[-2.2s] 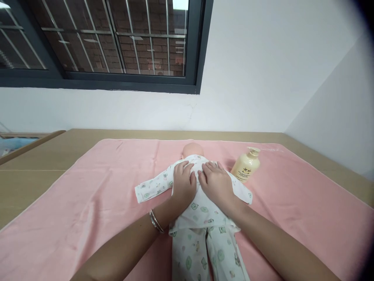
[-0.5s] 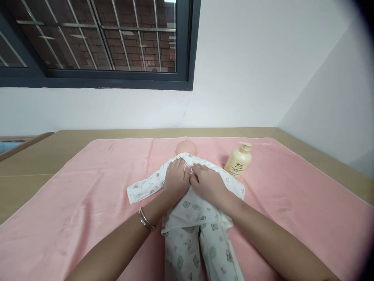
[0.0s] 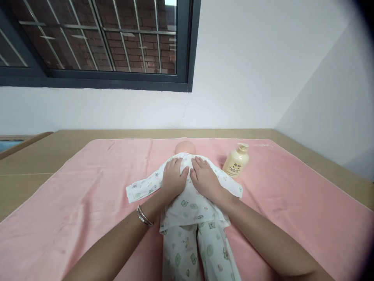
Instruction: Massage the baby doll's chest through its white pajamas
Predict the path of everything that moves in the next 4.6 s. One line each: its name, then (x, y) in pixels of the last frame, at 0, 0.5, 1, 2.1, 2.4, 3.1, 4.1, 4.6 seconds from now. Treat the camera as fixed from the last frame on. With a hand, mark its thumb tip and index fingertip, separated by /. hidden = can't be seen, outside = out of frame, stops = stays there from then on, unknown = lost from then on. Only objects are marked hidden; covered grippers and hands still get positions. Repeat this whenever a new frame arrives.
left hand: (186, 166)/(183, 159) (188, 171)/(188, 165) (191, 171)/(187, 166) (188, 169)/(186, 161) (187, 171)/(186, 167) (190, 169)/(189, 168) (185, 170)/(185, 161) (183, 173)/(184, 162)
right hand: (192, 169)/(191, 159) (193, 168)/(189, 164) (192, 173)/(188, 165) (191, 170)/(190, 160) (192, 171)/(189, 159) (192, 168)/(186, 167) (191, 173)/(189, 163) (189, 175)/(182, 164)

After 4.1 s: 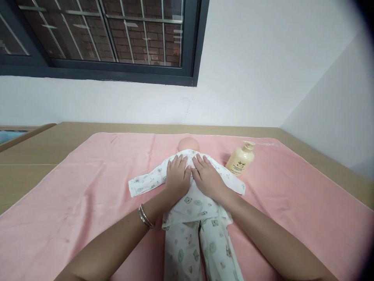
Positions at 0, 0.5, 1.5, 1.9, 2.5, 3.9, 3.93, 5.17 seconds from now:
left hand: (188, 166)/(188, 157) (186, 169)/(188, 158) (184, 172)/(185, 157) (186, 171)/(185, 157) (232, 140)/(237, 148) (205, 172)/(220, 176) (204, 172)/(220, 177) (203, 189)/(216, 182)
right hand: (194, 170)/(192, 159) (193, 171)/(185, 160) (187, 178)/(181, 164) (199, 213)/(188, 184) (260, 150)/(261, 137) (247, 147)/(243, 149) (247, 147)/(243, 150) outside/(171, 221)

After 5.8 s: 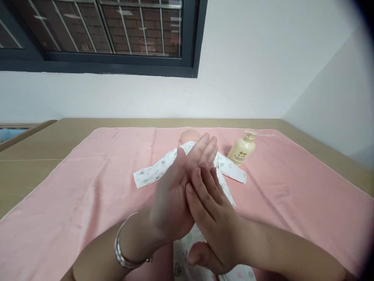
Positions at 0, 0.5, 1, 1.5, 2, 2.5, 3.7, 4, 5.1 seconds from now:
left hand: (181, 145)/(209, 137) (227, 177)/(254, 169) (180, 141)/(219, 142) (188, 151)/(191, 147) (187, 158)/(189, 149) (192, 165)/(192, 156) (189, 160)/(186, 151) (187, 155)/(188, 146) (188, 158)/(189, 151)
right hand: (183, 262)/(190, 190) (222, 195)/(214, 144) (191, 239)/(194, 168) (192, 161)/(182, 153) (195, 162)/(197, 153) (197, 155)/(194, 147) (197, 162)/(194, 149) (197, 167)/(192, 155) (196, 169)/(194, 161)

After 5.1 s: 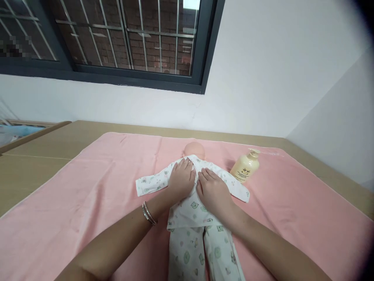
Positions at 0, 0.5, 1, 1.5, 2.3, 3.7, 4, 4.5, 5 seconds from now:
right hand: (200, 182)/(198, 172) (200, 173)/(201, 161) unknown

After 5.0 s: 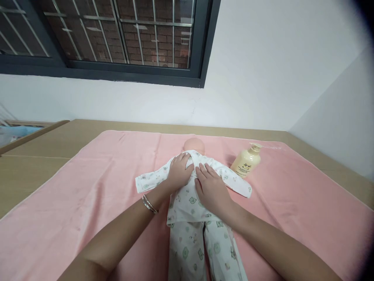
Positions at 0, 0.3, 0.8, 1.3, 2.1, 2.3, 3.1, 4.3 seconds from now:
left hand: (191, 164)/(191, 155) (193, 168)/(196, 159) (193, 169)/(195, 160) (191, 168)/(191, 157) (194, 178)/(193, 160) (193, 174)/(189, 158) (189, 172)/(187, 158) (219, 147)/(221, 141)
right hand: (197, 180)/(195, 168) (200, 170)/(198, 157) (201, 175)/(196, 164) (201, 167)/(201, 156) (203, 167)/(202, 149) (199, 170)/(195, 158) (194, 178)/(189, 166) unknown

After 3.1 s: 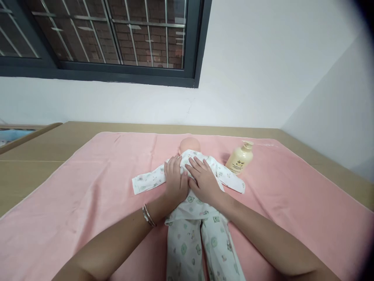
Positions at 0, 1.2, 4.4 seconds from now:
left hand: (184, 171)/(182, 157) (212, 146)/(214, 140) unknown

